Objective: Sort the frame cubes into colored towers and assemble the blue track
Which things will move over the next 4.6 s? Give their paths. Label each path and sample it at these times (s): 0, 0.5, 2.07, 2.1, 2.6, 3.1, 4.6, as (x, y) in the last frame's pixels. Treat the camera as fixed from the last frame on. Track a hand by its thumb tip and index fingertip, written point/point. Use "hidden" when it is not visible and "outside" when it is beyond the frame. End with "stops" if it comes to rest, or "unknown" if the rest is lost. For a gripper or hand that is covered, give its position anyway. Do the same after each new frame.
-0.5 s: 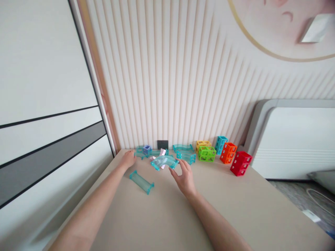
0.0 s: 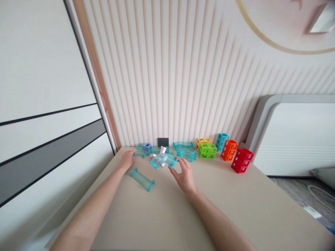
curved clear blue track piece: (142, 153) (142, 153) (141, 152) (141, 152) (141, 153) (140, 150) (145, 142)

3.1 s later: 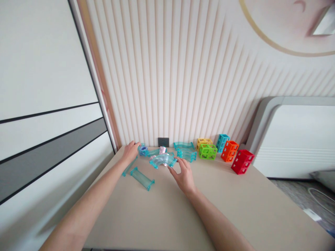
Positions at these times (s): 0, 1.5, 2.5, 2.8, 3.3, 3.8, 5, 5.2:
curved clear blue track piece: (163, 160) (163, 160) (171, 152) (170, 153) (166, 156) stops
curved clear blue track piece: (141, 150) (145, 142) (154, 152) (157, 154) stops
left hand: (137, 149)/(141, 148) (145, 148)/(150, 142) (148, 155)/(149, 148) (153, 160)/(156, 160) (156, 163)/(159, 159) (156, 165)/(160, 161) (156, 166)/(161, 164) (156, 165)/(156, 158)
right hand: (170, 166)/(173, 158) (169, 166)/(173, 158) (175, 160)/(177, 163) (173, 161)/(176, 165) (169, 163)/(170, 169) (166, 166)/(166, 170) (169, 163)/(169, 167) (168, 164)/(170, 168)

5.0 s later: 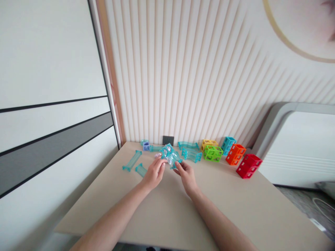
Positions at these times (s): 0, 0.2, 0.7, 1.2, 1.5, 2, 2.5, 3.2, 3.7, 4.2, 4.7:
left hand: (163, 164)/(168, 162) (163, 163)/(163, 156) (165, 163)/(163, 155) (165, 163)/(161, 154) stops

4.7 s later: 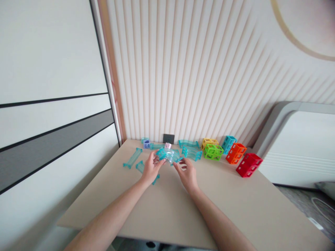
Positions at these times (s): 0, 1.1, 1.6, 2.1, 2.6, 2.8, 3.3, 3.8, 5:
curved clear blue track piece: (171, 156) (170, 155) (171, 154) (171, 154) (171, 154) (171, 154) (172, 154) (173, 155) (194, 162)
curved clear blue track piece: (165, 153) (167, 153) (168, 152) (169, 152) (169, 152) (169, 152) (171, 152) (172, 152) (194, 159)
left hand: (164, 159)/(160, 152) (164, 157)/(158, 151) (164, 158)/(159, 151) (164, 158)/(159, 152) (165, 158)/(160, 152) (165, 158)/(160, 152) (166, 159)/(162, 152) (161, 156)/(162, 153) (188, 171)/(186, 163)
right hand: (174, 162)/(177, 160) (174, 164)/(175, 161) (175, 163)/(177, 159) (175, 163)/(177, 158) (175, 162)/(178, 160) (176, 162)/(178, 160) (177, 161)/(180, 157) (178, 161)/(180, 158) (200, 170)/(199, 166)

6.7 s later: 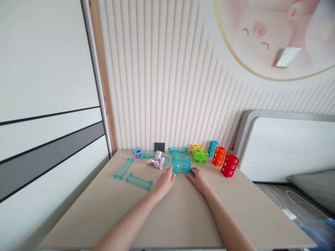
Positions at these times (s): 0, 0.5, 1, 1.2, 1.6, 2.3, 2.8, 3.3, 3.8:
straight clear blue track piece: (124, 169) (127, 165) (126, 168) (127, 167) (125, 161) (143, 163) (150, 168) stops
straight clear blue track piece: (139, 182) (139, 182) (139, 182) (139, 182) (136, 180) (156, 161) (151, 163) stops
left hand: (175, 175)/(176, 171) (127, 165)/(128, 161) (125, 170)/(124, 164) (125, 170)/(125, 165) (124, 165)/(123, 158) (141, 164)/(144, 159) (150, 171)/(150, 163) stops
right hand: (187, 175)/(188, 171) (188, 176)/(189, 171) (187, 175)/(183, 174) (156, 188)/(153, 183) (147, 188)/(144, 180) (161, 169)/(162, 165) (156, 175)/(158, 167) (154, 177)/(156, 168) (154, 178)/(156, 168)

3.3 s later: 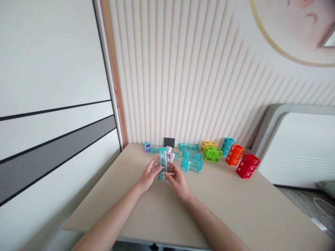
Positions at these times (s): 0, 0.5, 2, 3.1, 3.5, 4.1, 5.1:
straight clear blue track piece: (162, 164) (162, 164) (166, 165) (168, 179) (169, 180) (166, 175) (159, 172)
straight clear blue track piece: (164, 161) (165, 162) (170, 165) (174, 180) (175, 181) (169, 173) (175, 173)
left hand: (162, 166)/(161, 158) (162, 166)/(161, 158) (164, 174)/(164, 164) (166, 184)/(170, 172) (167, 186)/(170, 175) (166, 174)/(167, 167) (164, 165)/(162, 165)
right hand: (165, 173)/(167, 163) (165, 173)/(166, 164) (165, 175)/(166, 166) (169, 185)/(167, 171) (170, 186)/(167, 172) (168, 172)/(164, 168) (173, 165)/(170, 171)

